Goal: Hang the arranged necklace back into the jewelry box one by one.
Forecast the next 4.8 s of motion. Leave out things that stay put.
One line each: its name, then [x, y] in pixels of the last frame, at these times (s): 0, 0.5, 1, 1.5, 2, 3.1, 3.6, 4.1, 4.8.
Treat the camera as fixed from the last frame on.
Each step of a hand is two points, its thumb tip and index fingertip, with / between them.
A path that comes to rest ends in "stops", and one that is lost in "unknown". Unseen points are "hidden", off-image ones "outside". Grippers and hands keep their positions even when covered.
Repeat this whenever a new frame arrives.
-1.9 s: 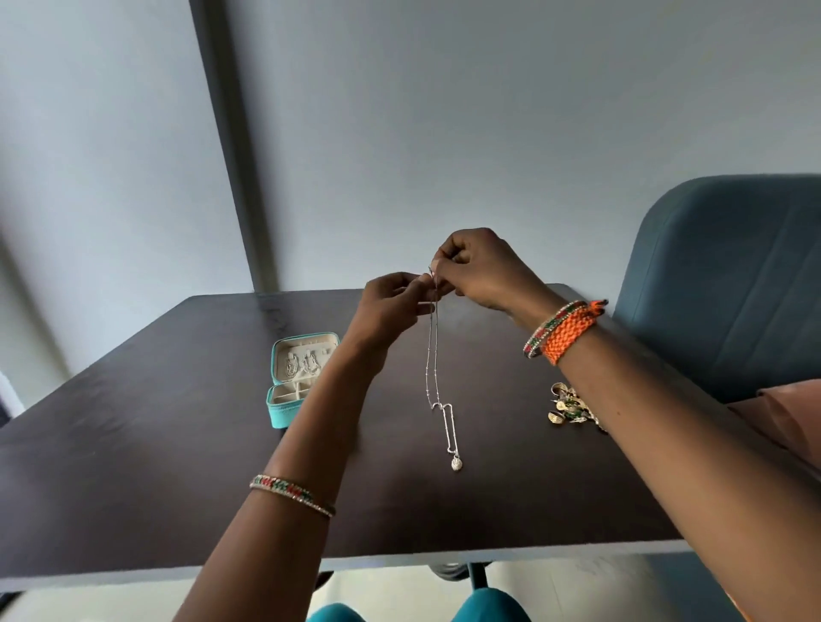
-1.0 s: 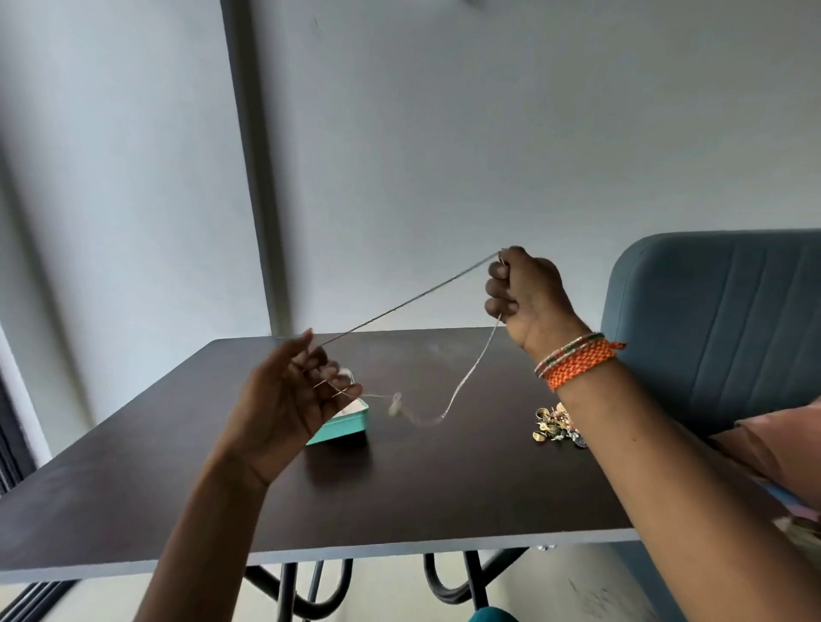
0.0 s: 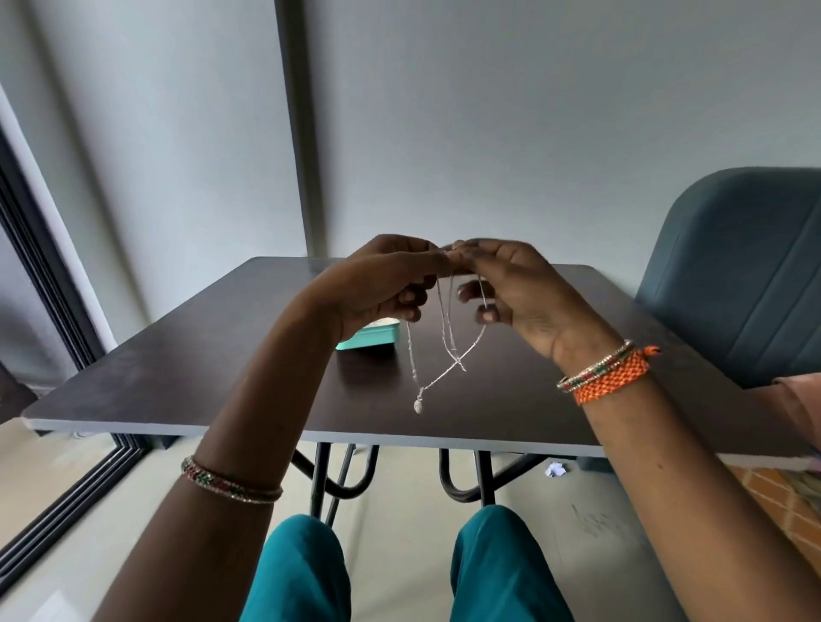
silver pendant necklace: [446, 331] [452, 256] [431, 287] [443, 304] [473, 318] [446, 323] [440, 339] [403, 296] [371, 294]
left hand: [459, 262]/[452, 278] [403, 222]/[405, 244] [374, 268]/[377, 267] [398, 263]/[405, 263] [465, 286]/[487, 300] [433, 274]/[472, 313] [444, 323]/[450, 328] [396, 294]/[381, 290] [342, 268]/[339, 300]
right hand: [454, 250]/[438, 255] [496, 252]/[514, 268] [483, 274]/[480, 274] [469, 283]/[459, 297] [470, 290]/[467, 301] [469, 284]/[449, 292] [443, 319]/[446, 329] [402, 265]/[400, 269] [368, 275]/[371, 275]

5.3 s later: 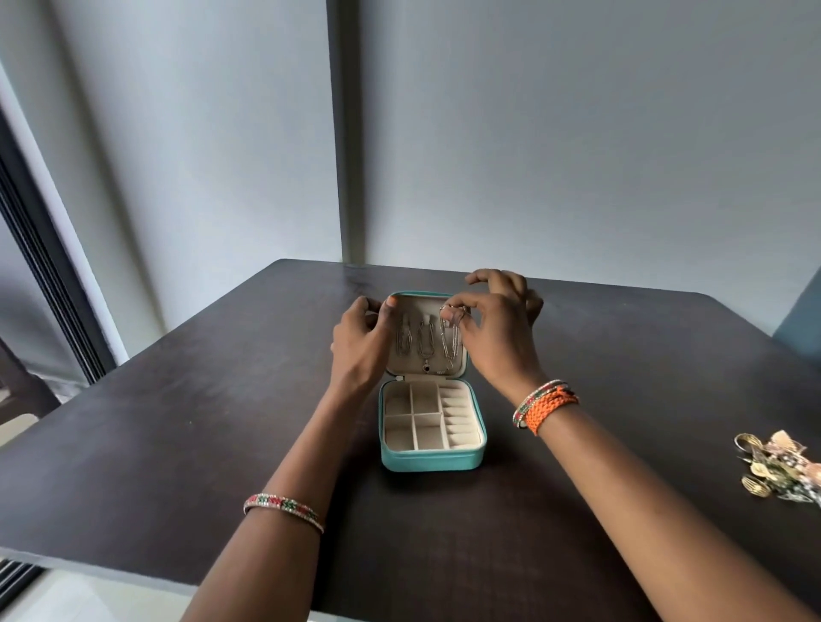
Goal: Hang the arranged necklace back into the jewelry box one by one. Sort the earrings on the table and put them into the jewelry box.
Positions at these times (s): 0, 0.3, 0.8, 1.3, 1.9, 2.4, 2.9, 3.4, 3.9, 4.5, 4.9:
silver pendant necklace: [450, 336] [452, 335] [453, 338] [455, 343] [442, 344] [478, 374] stops
gold ring: [756, 486] [756, 486] [756, 486] [756, 486] [756, 486] [756, 486] [756, 486] [756, 486] [740, 473] [636, 414] [494, 365]
left hand: [393, 296]/[388, 324] [394, 294]/[390, 322] [397, 296]/[391, 321] [398, 297]/[394, 320] [383, 294]/[381, 314] [403, 326]/[392, 319] [522, 328]/[540, 304] [685, 447]/[714, 438] [652, 445]/[703, 440] [619, 404]/[632, 414] [418, 403]/[387, 385]
right hand: [448, 313]/[444, 315] [449, 317]/[446, 306] [448, 309]/[479, 279] [442, 319]/[444, 319] [427, 351]/[440, 343] [460, 348]/[461, 339] [691, 404]/[672, 400] [768, 478]/[769, 474] [735, 463]/[746, 474] [634, 422]/[618, 414] [499, 371]/[488, 367]

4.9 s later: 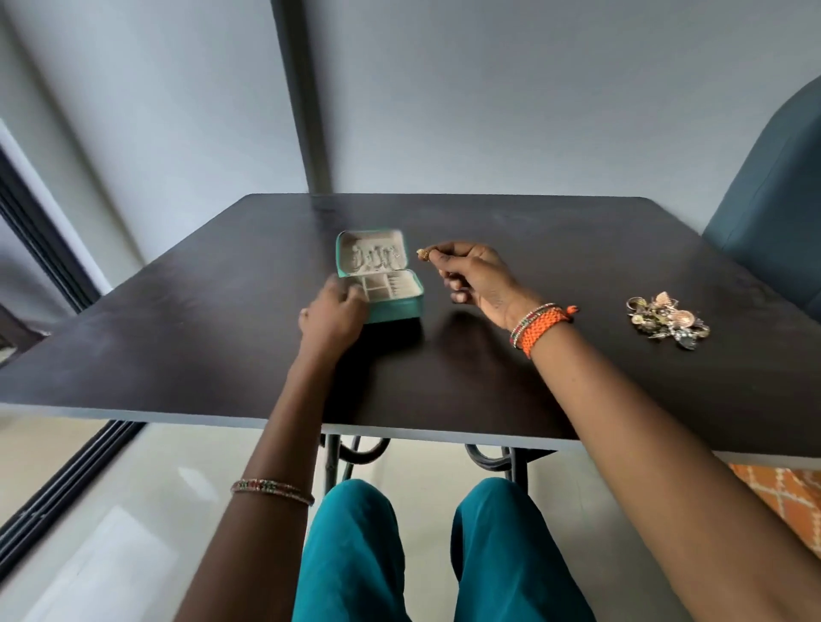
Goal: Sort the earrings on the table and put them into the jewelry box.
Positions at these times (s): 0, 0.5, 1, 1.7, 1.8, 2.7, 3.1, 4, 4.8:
turquoise jewelry box: [380, 278] [399, 287] [395, 288] [412, 282] [412, 282] [412, 282] [412, 282] [412, 282] [412, 291]
gold ring: [423, 254] [420, 288] [416, 291] hidden hidden [431, 287] stops
gold ring: [636, 304] [636, 304] [636, 304] [636, 304] [634, 302] [620, 292] [556, 278] [530, 273] [432, 294]
left hand: [363, 290]/[342, 284] [356, 314]/[359, 276] [355, 316]/[355, 277] [411, 297]/[409, 293] [429, 295]/[425, 287] [538, 305]/[559, 297] [553, 282]/[547, 270] [436, 243]/[452, 229] [372, 300]/[371, 271]
right hand: [429, 260]/[420, 258] [421, 284]/[422, 292] [422, 287]/[427, 277] [501, 267]/[503, 269] [558, 267]/[556, 270] [634, 280]/[624, 290] [560, 275]/[555, 276] [535, 275]/[531, 257] [437, 292]/[430, 284]

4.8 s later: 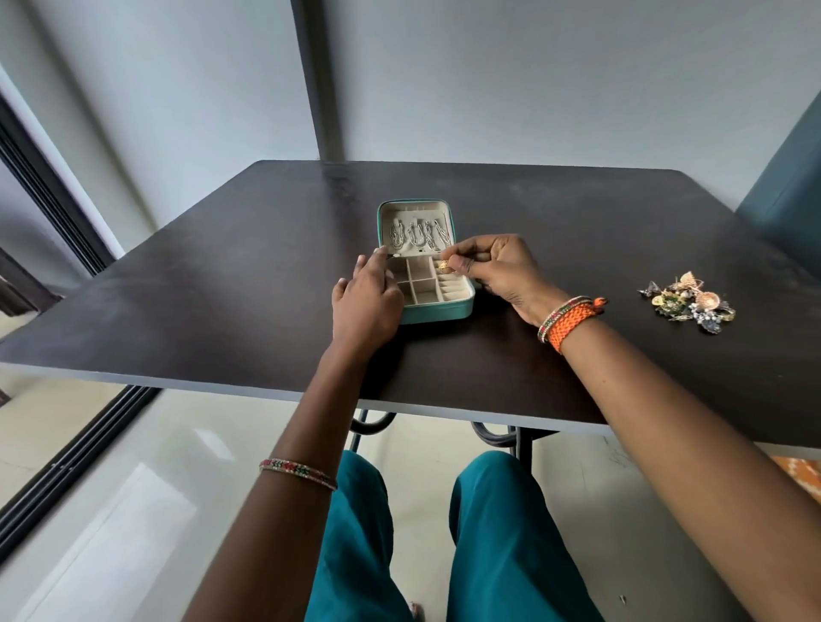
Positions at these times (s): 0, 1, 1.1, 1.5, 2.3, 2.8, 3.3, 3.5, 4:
gold ring: [445, 268] [445, 272] [446, 272] [463, 272] stops
gold ring: [726, 313] [726, 313] [726, 313] [726, 313] [728, 311] [749, 308] [560, 278] [506, 261] [464, 258]
left hand: [383, 273]/[383, 243] [381, 274]/[383, 246] [383, 274]/[384, 247] [435, 286]/[434, 255] [618, 322]/[608, 274] [620, 305]/[632, 271] [543, 285]/[557, 287] [496, 273]/[509, 272] [418, 294]/[403, 253]
right hand: [450, 266]/[444, 258] [447, 269]/[460, 248] [447, 269]/[460, 248] [487, 252]/[491, 244] [745, 320]/[727, 308] [749, 300]/[738, 311] [571, 273]/[554, 282] [513, 271]/[507, 270] [471, 262]/[469, 260]

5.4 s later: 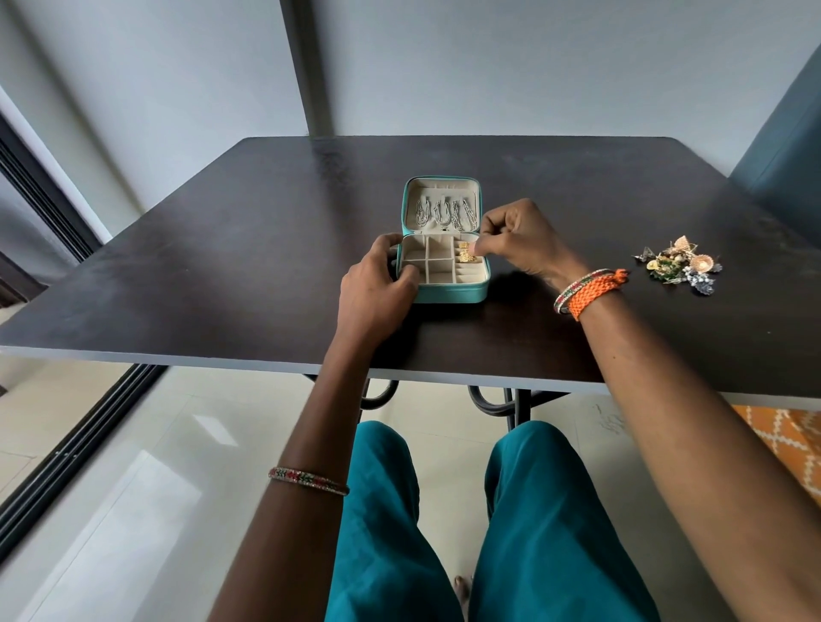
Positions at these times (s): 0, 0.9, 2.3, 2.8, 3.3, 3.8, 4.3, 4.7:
gold ring: hidden hidden hidden hidden [707, 235] [725, 216] [629, 191] [485, 220]
round peach earring: [682, 245] [682, 245] [682, 245] [682, 245] [666, 246] [657, 255] stops
gold flower earring with dark beads: [663, 268] [663, 268] [632, 270] stops
left hand: [411, 269]/[410, 237] [410, 256]/[407, 235] [621, 260]/[637, 230] [618, 257]/[624, 217] [616, 259]/[623, 220] [622, 240]/[630, 215] [550, 192]/[567, 194] [415, 241]/[384, 218]
right hand: [471, 251]/[493, 252] [476, 231]/[498, 240] [710, 252]/[688, 251] [681, 253]/[683, 240] [679, 255]/[686, 243] [684, 231]/[690, 199] [561, 215]/[571, 173] [476, 229]/[470, 222]

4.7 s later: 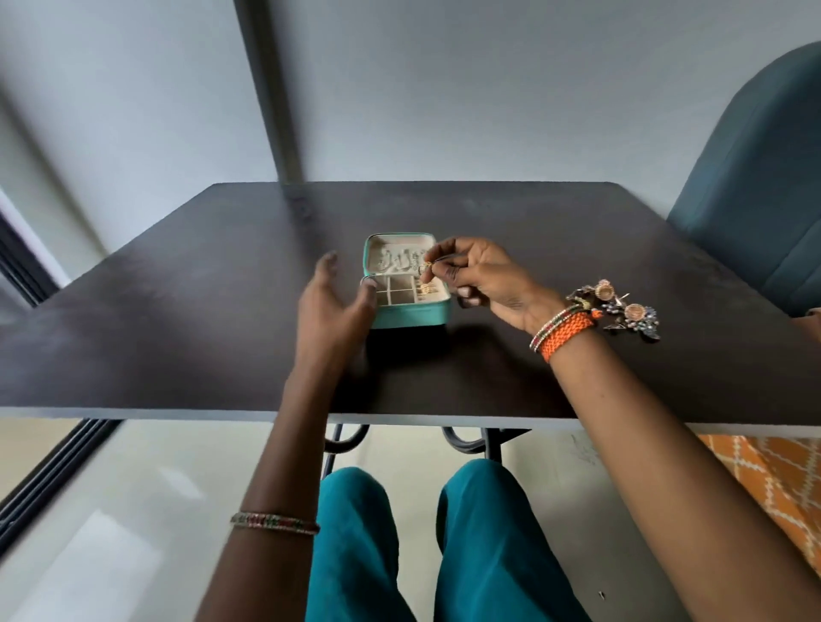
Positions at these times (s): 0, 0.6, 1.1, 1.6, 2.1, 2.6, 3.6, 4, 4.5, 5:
turquoise jewelry box: [404, 282] [403, 284] [403, 284] [403, 283] [404, 284] [405, 284] [378, 283] [363, 281] stops
gold ring: [428, 268] [419, 308] [413, 312] [419, 312] [422, 311] [420, 302] stops
left hand: [373, 285]/[344, 261] [370, 302]/[356, 272] [370, 302]/[361, 277] [372, 303]/[362, 279] [371, 303]/[364, 282] [371, 302]/[364, 281] [341, 312]/[334, 268] [420, 299]/[436, 274] [579, 304]/[581, 292] [564, 283]/[569, 270]
right hand: [432, 271]/[426, 265] [428, 298]/[417, 297] [427, 307]/[418, 301] [434, 304]/[444, 292] [430, 310]/[441, 293] [429, 290]/[447, 281] [463, 287]/[471, 298] [536, 307]/[529, 308] [613, 315]/[599, 305] [652, 289]/[637, 280]

